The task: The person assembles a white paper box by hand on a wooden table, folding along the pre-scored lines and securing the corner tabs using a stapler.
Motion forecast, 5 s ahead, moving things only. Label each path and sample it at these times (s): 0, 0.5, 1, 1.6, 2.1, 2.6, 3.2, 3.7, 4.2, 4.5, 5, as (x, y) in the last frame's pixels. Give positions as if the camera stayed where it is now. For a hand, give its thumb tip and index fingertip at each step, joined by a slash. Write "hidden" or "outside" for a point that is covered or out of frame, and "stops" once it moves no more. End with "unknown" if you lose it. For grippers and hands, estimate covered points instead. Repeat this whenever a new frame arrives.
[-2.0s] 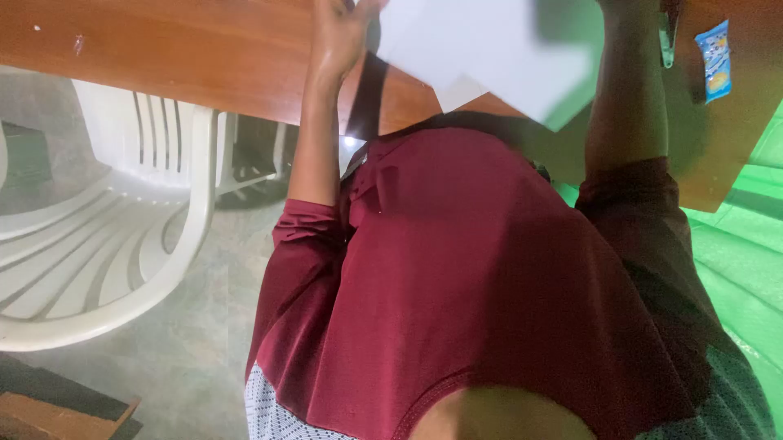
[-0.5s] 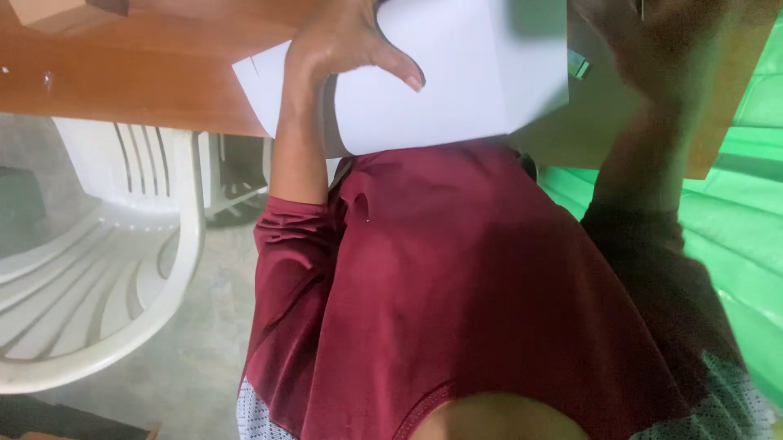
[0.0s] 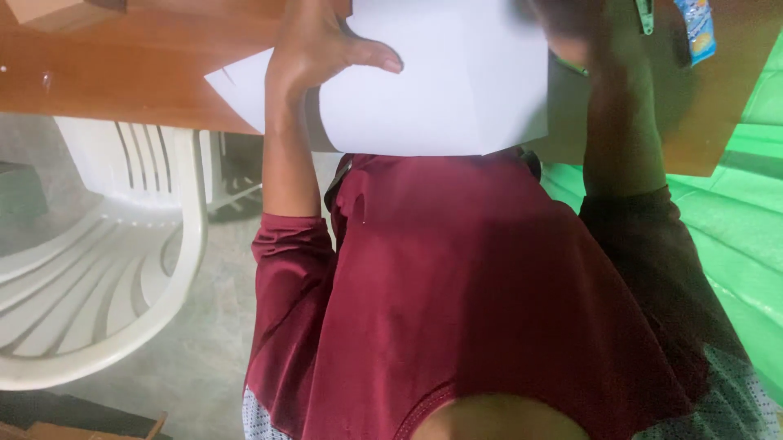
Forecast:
white paper box blank: (428, 76) (434, 85) (432, 87) (435, 88) (433, 87) (433, 93) (437, 94) (426, 81) (414, 78) (397, 87) (414, 84)
left hand: (400, 66)/(377, 8) (393, 82)/(361, 28) (396, 92)/(377, 31) (403, 89)/(383, 22) (406, 87)/(385, 26) (403, 95)/(393, 26) (406, 91)/(388, 36) (396, 66)/(368, 31) (399, 63)/(371, 44) (399, 73)/(385, 62) (395, 70)/(377, 62)

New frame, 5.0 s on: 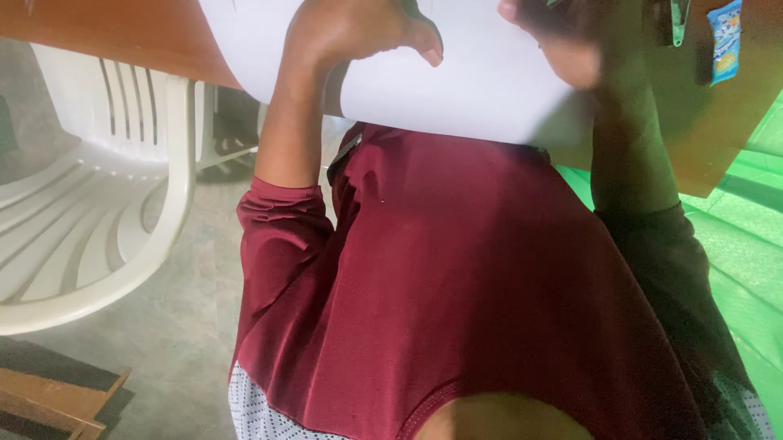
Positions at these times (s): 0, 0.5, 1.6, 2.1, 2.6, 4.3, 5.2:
white paper box blank: (453, 67) (457, 73) (453, 94) (449, 93) (439, 82) (491, 22) (488, 6)
left hand: (436, 50)/(417, 38) (428, 22)/(422, 13) (435, 38)/(440, 23) unknown
right hand: (516, 18)/(520, 2) (520, 22)/(526, 12) (503, 57)/(492, 43) (496, 93)/(486, 53) (479, 122)/(492, 80) outside outside

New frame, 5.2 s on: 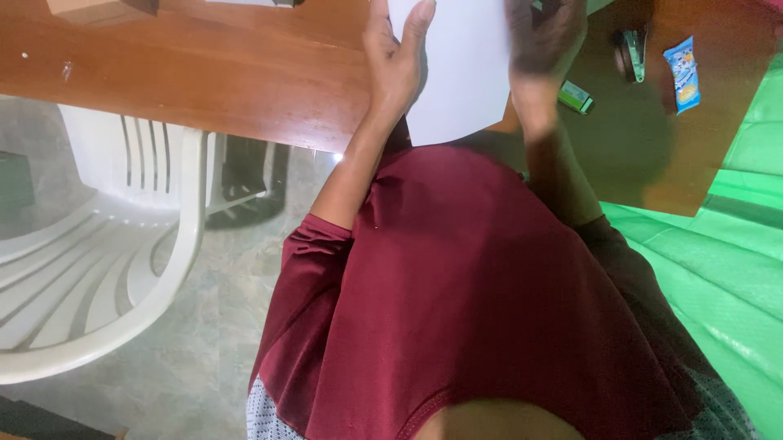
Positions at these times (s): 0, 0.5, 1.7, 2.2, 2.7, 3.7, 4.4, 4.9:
white paper box blank: (462, 61) (456, 57) (457, 60) (461, 58) (459, 60) (471, 51) (454, 46) (458, 50)
left hand: (426, 8)/outside (418, 6)/outside (405, 4)/outside outside/(411, 10) outside/(408, 24) (413, 5)/outside outside outside
right hand: outside/(524, 5) outside/(507, 16) outside/(524, 36) outside/(523, 33) outside/(528, 34) outside/(548, 37) outside outside

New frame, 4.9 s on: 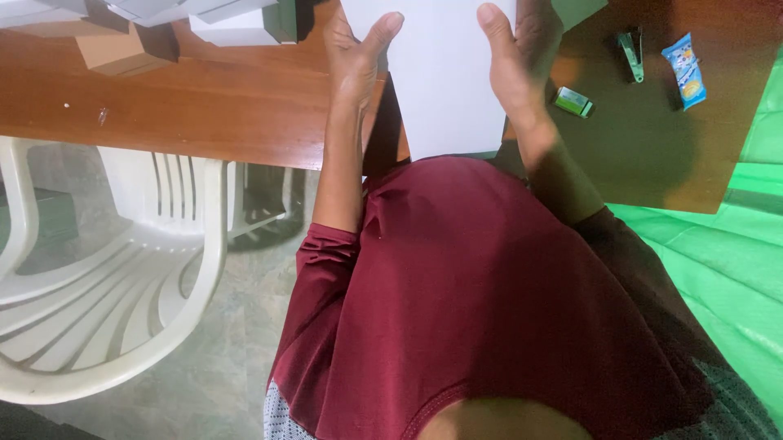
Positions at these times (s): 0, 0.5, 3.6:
left hand: (399, 20)/(387, 4) (404, 23)/(393, 5) (382, 2)/outside
right hand: (483, 8)/outside outside outside/(532, 12)

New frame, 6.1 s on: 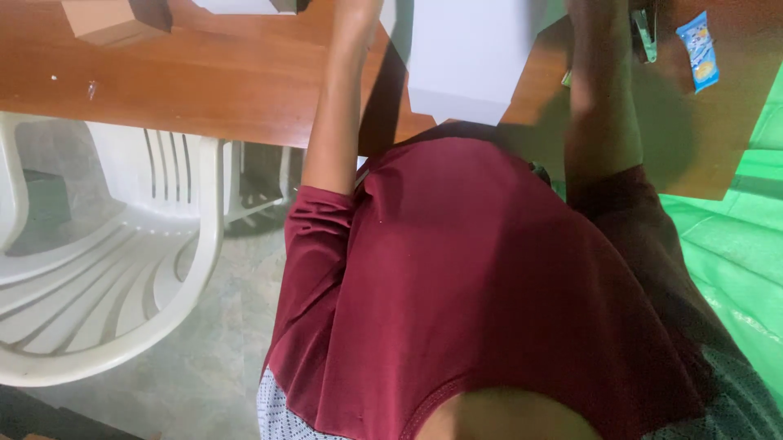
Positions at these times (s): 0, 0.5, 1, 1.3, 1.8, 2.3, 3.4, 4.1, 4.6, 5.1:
white paper box blank: (467, 43) (450, 35) (461, 39) (446, 58) (437, 64) (439, 70) (445, 67) (443, 65) (450, 66) (434, 66)
left hand: outside (382, 6)/(379, 6) (382, 3)/outside (412, 54)/(413, 21) (408, 103)/(409, 48) (414, 108)/(407, 60) (421, 87)/(417, 82) (407, 72)/(400, 75) (435, 81)/(417, 74) (420, 80)/(407, 69)

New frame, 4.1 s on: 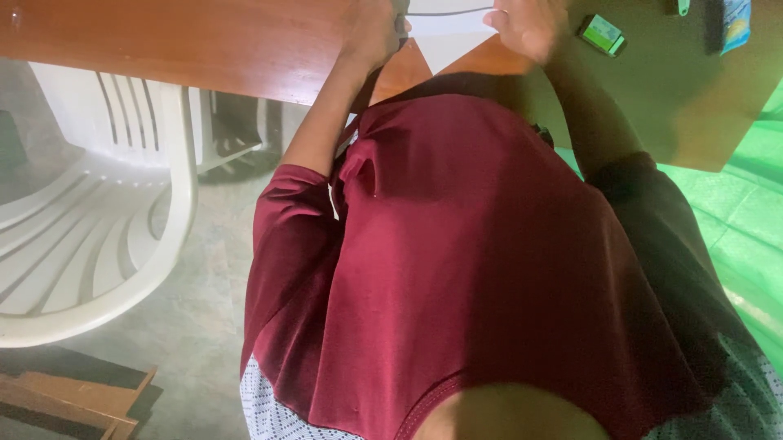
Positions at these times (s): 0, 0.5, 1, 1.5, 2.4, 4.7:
white paper box blank: (448, 13) (457, 15) (438, 15) (448, 13) outside hidden
left hand: (406, 20)/(398, 23) (439, 34)/(418, 24) (422, 32)/(407, 17) (393, 33)/(388, 24) (400, 3)/outside unknown

